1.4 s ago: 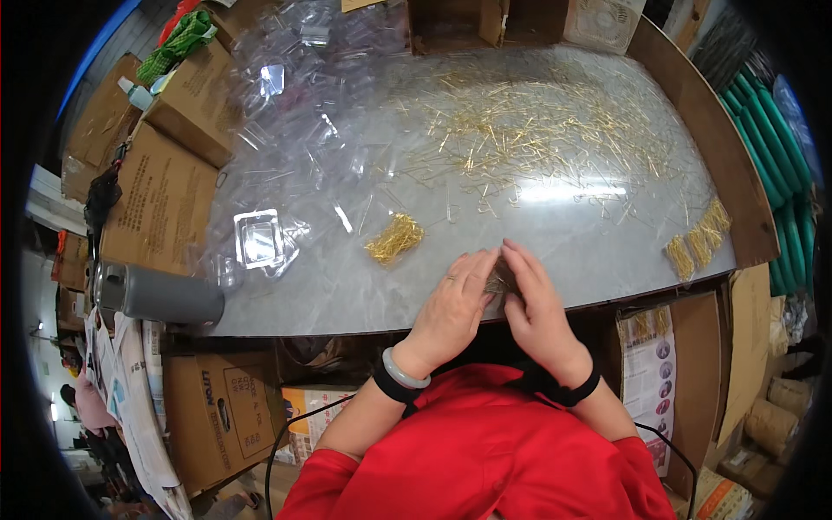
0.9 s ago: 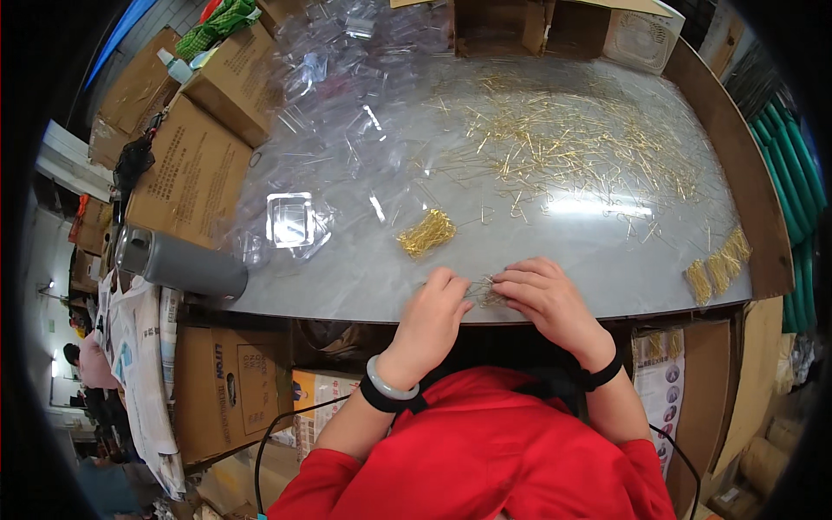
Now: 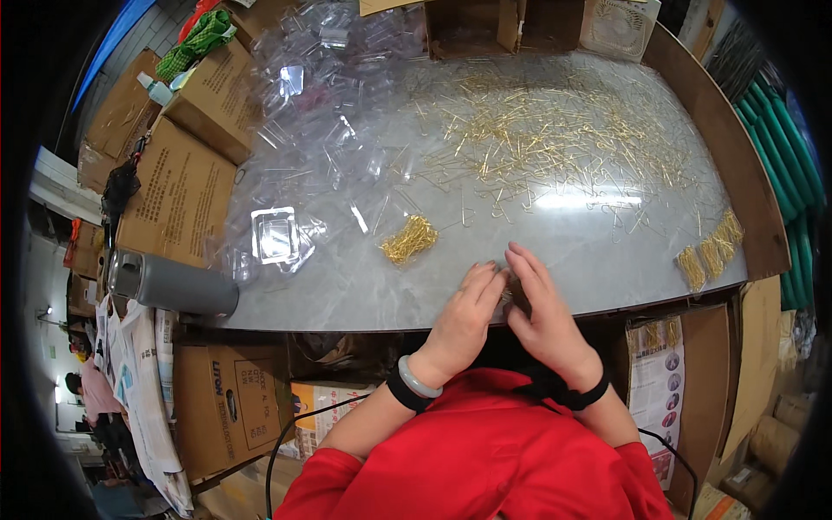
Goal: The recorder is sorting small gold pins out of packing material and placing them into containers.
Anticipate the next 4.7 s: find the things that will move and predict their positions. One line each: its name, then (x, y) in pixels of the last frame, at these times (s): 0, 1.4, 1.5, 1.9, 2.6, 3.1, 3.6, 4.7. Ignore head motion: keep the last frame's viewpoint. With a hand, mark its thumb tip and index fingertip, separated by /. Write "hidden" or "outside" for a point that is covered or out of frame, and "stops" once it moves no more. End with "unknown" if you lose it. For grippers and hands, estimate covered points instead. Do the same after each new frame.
small bunch of gold pins: (508, 294) (491, 294) (490, 295) (491, 292) (493, 290) (494, 288) (485, 346) hidden
clear plastic tray of gold pins: (408, 239) (408, 239) (408, 239) (408, 239) (411, 253) (478, 359) (479, 358) (500, 295)
left hand: (489, 302)/(504, 272) (479, 305)/(473, 300) (478, 309)/(472, 299) (483, 304)/(473, 298) (391, 268)/(396, 275) (456, 360)/(460, 366) (461, 355)/(465, 359) (491, 310)/(491, 268)
right hand: (514, 310)/(509, 256) (512, 301)/(508, 288) (514, 299)/(510, 286) (512, 298)/(509, 285) (515, 294)/(512, 285) (515, 292)/(510, 284) (505, 345)/(498, 334) (505, 321)/(515, 276)

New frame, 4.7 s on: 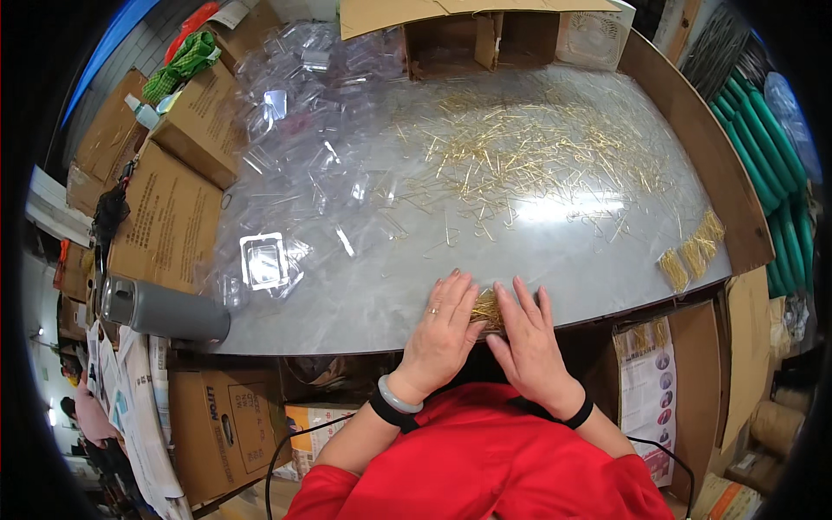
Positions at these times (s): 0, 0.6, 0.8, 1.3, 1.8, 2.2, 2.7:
clear plastic tray of gold pins: (486, 311) (491, 308) (488, 308) (485, 304) (486, 308) (482, 309) (548, 289)
left hand: (479, 325)/(476, 285) (482, 330)/(477, 286) (485, 332)/(479, 287) (492, 336)/(477, 290) (487, 335)/(477, 290) (470, 318)/(474, 279) (526, 301)/(536, 265)
right hand: (493, 335)/(500, 291) (511, 323)/(511, 289) (510, 320)/(510, 293) (504, 324)/(512, 305) (491, 333)/(507, 283) (476, 326)/(488, 279) (685, 288)/(682, 288)

